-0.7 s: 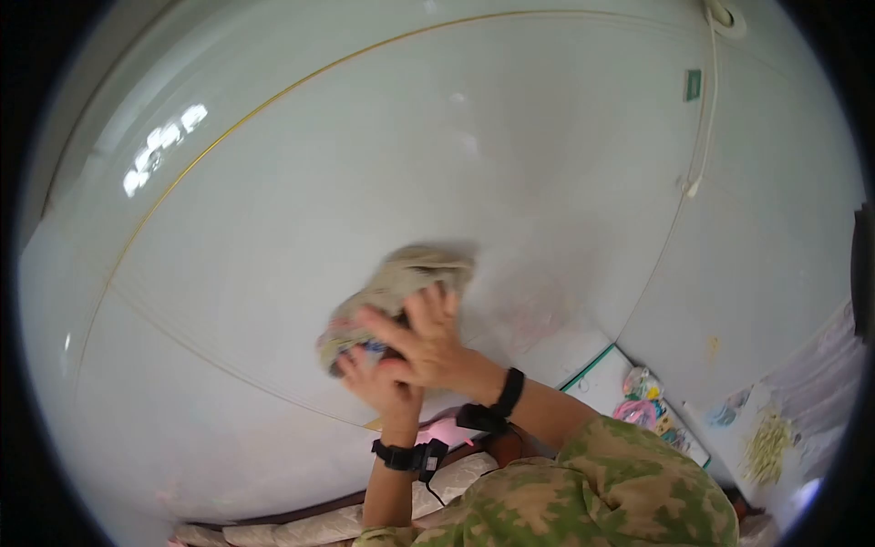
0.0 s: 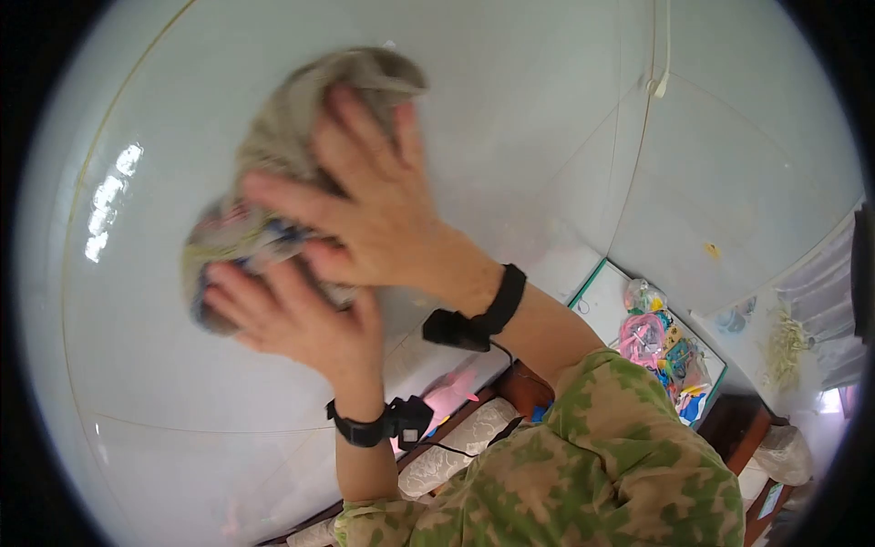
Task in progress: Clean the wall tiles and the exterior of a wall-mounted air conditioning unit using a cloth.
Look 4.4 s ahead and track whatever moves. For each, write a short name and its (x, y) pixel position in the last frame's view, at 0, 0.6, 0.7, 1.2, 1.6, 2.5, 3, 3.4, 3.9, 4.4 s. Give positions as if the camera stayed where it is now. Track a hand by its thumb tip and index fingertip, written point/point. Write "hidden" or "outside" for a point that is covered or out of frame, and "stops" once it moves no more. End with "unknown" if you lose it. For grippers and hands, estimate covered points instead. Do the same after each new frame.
beige cloth with blue stripe: (290, 185) (413, 329) (388, 339) (231, 207) (442, 86) (373, 324) (268, 68) (524, 55) (463, 301) (202, 339)
left hand: (359, 258)/(272, 237) (417, 368)/(403, 358) (392, 376)/(369, 369) (290, 281)/(178, 285) (449, 151)/(459, 87) (371, 372)/(355, 357) (276, 147)/(226, 75) (527, 111)/(566, 65) (460, 339)/(465, 311) (187, 349)/(137, 354)
right hand: (302, 249)/(264, 189) (408, 355)/(406, 319) (384, 367)/(369, 338) (244, 270)/(197, 227) (455, 122)/(462, 56) (381, 356)/(374, 325) (278, 121)/(251, 41) (538, 75)/(541, 47) (475, 302)/(473, 288) (196, 327)/(150, 308)

